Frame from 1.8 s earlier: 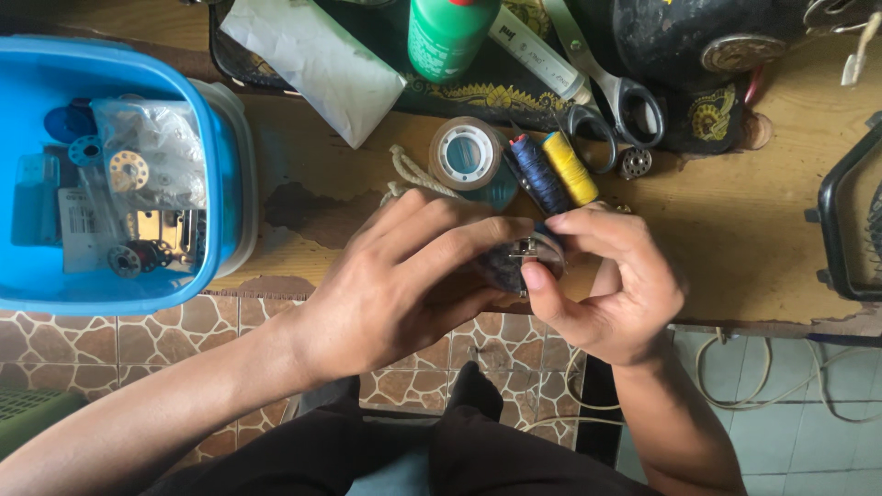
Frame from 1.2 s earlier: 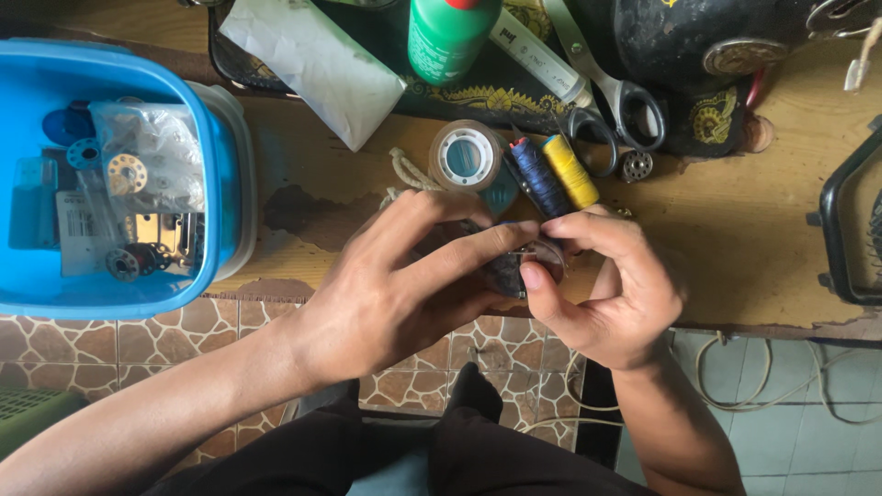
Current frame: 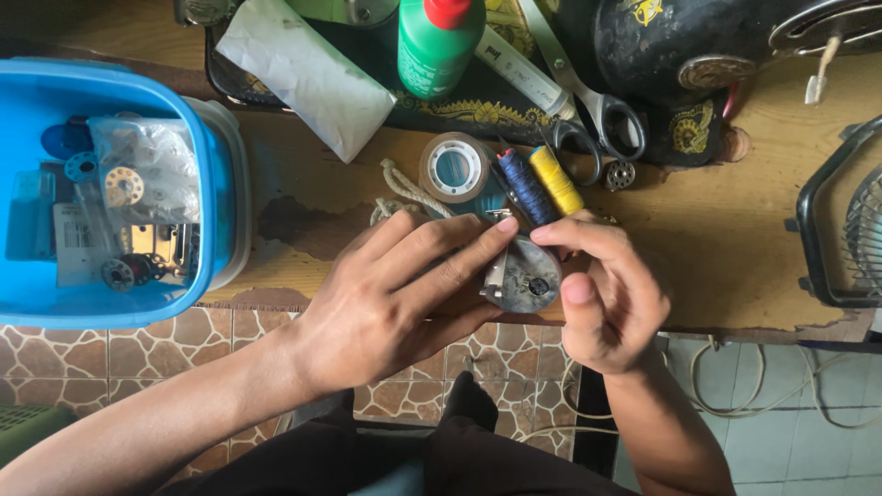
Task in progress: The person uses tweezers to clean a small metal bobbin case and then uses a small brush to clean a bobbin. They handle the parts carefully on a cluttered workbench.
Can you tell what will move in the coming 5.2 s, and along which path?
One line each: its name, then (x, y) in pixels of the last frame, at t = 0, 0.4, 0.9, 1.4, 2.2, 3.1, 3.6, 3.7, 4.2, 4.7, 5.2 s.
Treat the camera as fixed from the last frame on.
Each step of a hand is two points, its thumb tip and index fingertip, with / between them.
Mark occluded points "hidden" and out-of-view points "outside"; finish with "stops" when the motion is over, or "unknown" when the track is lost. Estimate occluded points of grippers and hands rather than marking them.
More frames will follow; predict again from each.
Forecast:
round metal tin with blue rim: (522, 276) (516, 267) (511, 263) (514, 257) (509, 265) (493, 279) (487, 268) (486, 267) (485, 269) (461, 286) (467, 273)
flat metal tweezer-like tool: (498, 267) (483, 252) (475, 249) (477, 246) (466, 240) (485, 283) (480, 280) (480, 280) (485, 280) (485, 275) (494, 267)
left hand: (491, 318)/(513, 223) (489, 321)/(498, 202) (481, 315)/(486, 197) (471, 297)/(479, 201) (458, 267)/(452, 226) (483, 305)/(475, 227) (481, 302)/(468, 230) (479, 299)/(465, 221) (479, 307)/(465, 233) (479, 297)/(473, 239) (478, 296)/(463, 234)
right hand: (575, 279)/(560, 229) (547, 287)/(537, 214) (494, 302)/(530, 207) (494, 305)/(547, 204) (489, 304)/(538, 217) (479, 326)/(516, 241) (499, 298)/(524, 251) (506, 286)/(520, 252) (502, 289)/(507, 270) (504, 278)/(520, 256) (515, 265)/(540, 248)

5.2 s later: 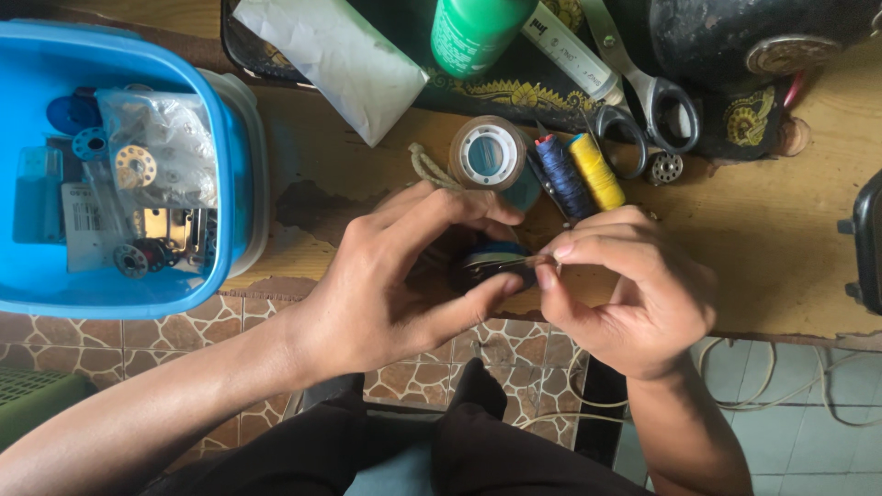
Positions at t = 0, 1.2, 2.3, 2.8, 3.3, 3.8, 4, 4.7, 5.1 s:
round metal tin with blue rim: (495, 266) (487, 227) (505, 255) (514, 254) (522, 284) stops
flat metal tweezer-like tool: (521, 260) (559, 247) (550, 273) (560, 263) (548, 280) (539, 295) (538, 294) (531, 287) (545, 284)
left hand: (505, 291)/(493, 225) (490, 282)/(472, 172) (503, 312)/(487, 162) (508, 328)/(500, 176) (507, 362)/(521, 236) (510, 365)/(525, 246) (510, 363)/(527, 247) (513, 360)/(524, 249) (513, 362)/(514, 254)
right hand: (543, 259)/(573, 243) (581, 246)/(633, 241) (571, 265)/(595, 255) (586, 266)/(629, 256) (586, 271)/(598, 257) (575, 289)/(587, 271) (574, 290)/(586, 273) (567, 269)/(572, 257) (584, 259)/(588, 249)

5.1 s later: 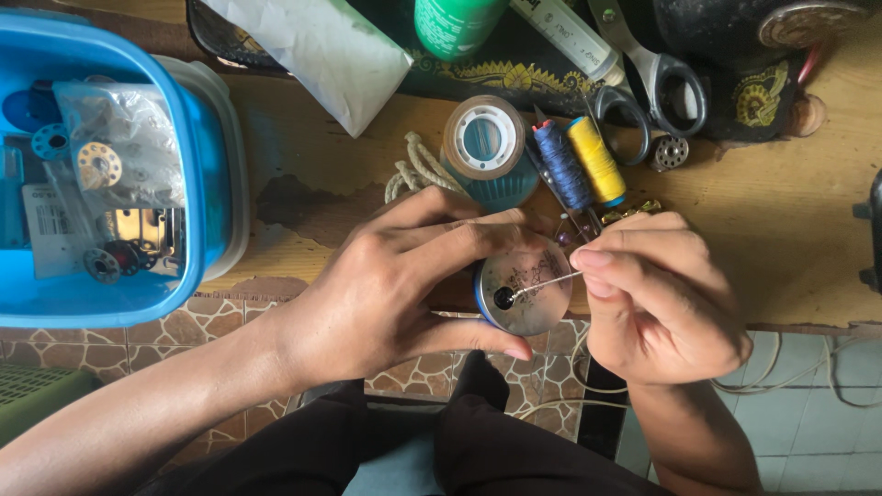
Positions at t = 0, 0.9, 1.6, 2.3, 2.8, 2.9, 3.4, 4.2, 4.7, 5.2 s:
round metal tin with blue rim: (524, 285) (523, 280) (532, 301) (530, 276) (530, 273) (531, 275) (537, 300) (536, 314) (536, 311) (535, 303)
flat metal tweezer-like tool: (549, 282) (529, 282) (602, 271) (609, 285) (606, 279) (608, 285) (602, 305) (564, 319) (559, 319) (549, 310)
left hand: (514, 367)/(514, 252) (519, 355)/(512, 231) (509, 379)/(524, 231) (510, 349)/(513, 206) (511, 341)/(518, 208) (510, 339)/(515, 209) (509, 380)/(519, 240) (498, 366)/(542, 262) (503, 371)/(534, 251) (503, 367)/(528, 244)
right hand: (590, 255)/(595, 245) (566, 262)/(571, 254) (651, 263)/(662, 241) (647, 281)/(688, 248) (638, 277)/(707, 253) (633, 284)/(699, 258) (620, 316)/(677, 278) (579, 320)/(625, 304) (585, 323)/(610, 297) (563, 312)/(591, 293)

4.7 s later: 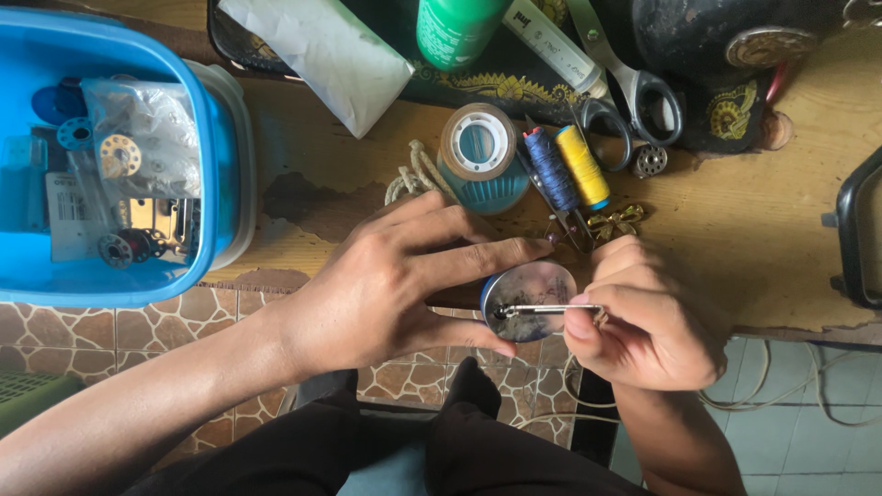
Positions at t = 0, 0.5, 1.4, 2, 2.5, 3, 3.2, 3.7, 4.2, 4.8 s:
round metal tin with blue rim: (528, 302) (528, 294) (529, 277) (525, 264) (523, 280) (524, 275) (525, 277) (524, 280) (518, 270) (496, 272)
flat metal tweezer-like tool: (550, 309) (540, 301) (572, 272) (564, 268) (568, 269) (566, 270) (561, 279) (561, 270) (560, 266) (581, 251)
left hand: (497, 360)/(527, 245) (497, 357)/(521, 239) (501, 336)/(538, 210) (491, 330)/(522, 200) (492, 347)/(515, 220) (493, 342)/(521, 215) (491, 345)/(522, 217) (493, 351)/(526, 220) (491, 345)/(506, 210) (502, 343)/(504, 215)
right hand: (574, 311)/(597, 288) (554, 302)/(580, 286) (617, 254)/(628, 257) (605, 255)/(628, 255) (610, 252)/(632, 252) (609, 252)/(624, 253) (607, 256)/(620, 256) (598, 249)/(617, 245) (603, 244)/(618, 245) (614, 264)/(625, 245)

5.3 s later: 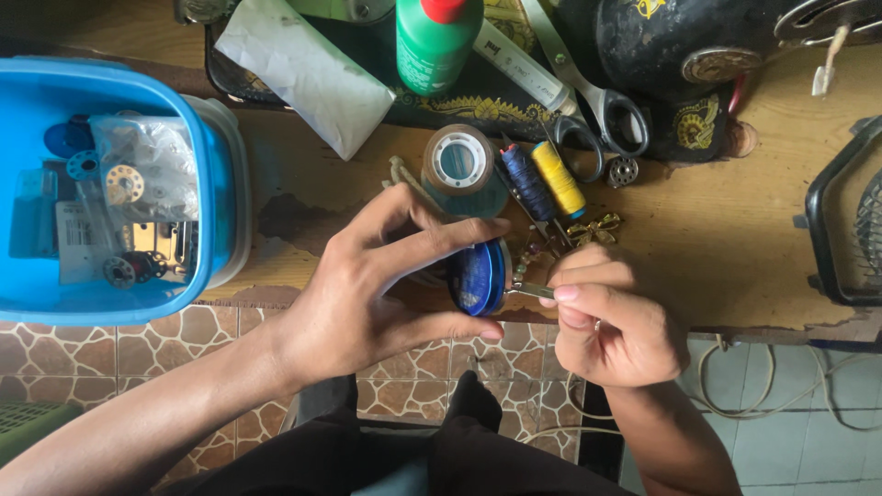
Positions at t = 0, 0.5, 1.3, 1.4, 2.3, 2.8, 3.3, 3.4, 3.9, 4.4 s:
round metal tin with blue rim: (478, 276) (474, 265) (446, 229) (442, 223) (471, 264) (481, 279) (483, 271) (483, 271) (488, 264) (493, 255)
flat metal tweezer-like tool: (537, 291) (528, 282) (523, 244) (521, 245) hidden hidden hidden hidden hidden hidden
left hand: (484, 347)/(494, 225) (483, 327)/(494, 218) (472, 296)/(414, 181) (470, 292)/(408, 183) (481, 334)/(463, 233) (478, 342)/(484, 249) (478, 327)/(485, 245) (478, 329)/(486, 244) (478, 331)/(499, 219) (476, 320)/(491, 225)
right hand: (567, 296)/(581, 280) (542, 294)/(554, 277) (517, 240)/(527, 232) (513, 241)/(525, 234) (521, 290)/(536, 235) (502, 306)/(506, 220) (497, 304)/(493, 216) (497, 306)/(497, 220) (495, 303)/(514, 214) (492, 295)/(514, 212)

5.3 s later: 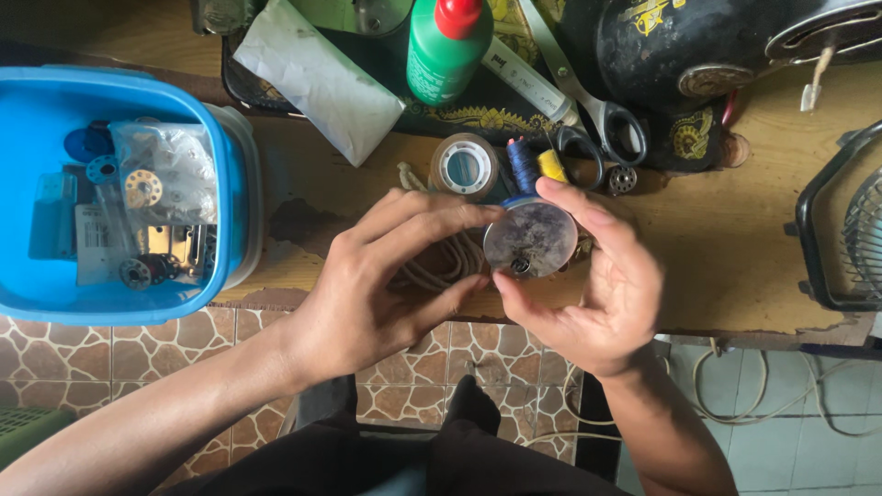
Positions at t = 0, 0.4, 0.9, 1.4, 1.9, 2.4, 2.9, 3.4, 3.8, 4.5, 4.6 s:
round metal tin with blue rim: (531, 238) (527, 244) (527, 245) (517, 263) (506, 262) (488, 264) (474, 256) stops
left hand: (476, 293)/(487, 212) (476, 293)/(487, 220) (477, 295)/(512, 230) (479, 306)/(496, 208) (479, 309)/(482, 214) (470, 307)/(471, 213) (479, 300)/(446, 206) (482, 308)/(443, 206) (487, 304)/(441, 208) stops
right hand: (499, 279)/(584, 200) (493, 286)/(601, 214) (491, 290)/(584, 200) (488, 309)/(575, 229) (494, 317)/(584, 225) (497, 315)/(562, 236) (499, 294)/(523, 221) (499, 299)/(517, 220) (504, 297)/(521, 221) (478, 311)/(532, 217) (476, 313)/(520, 221)

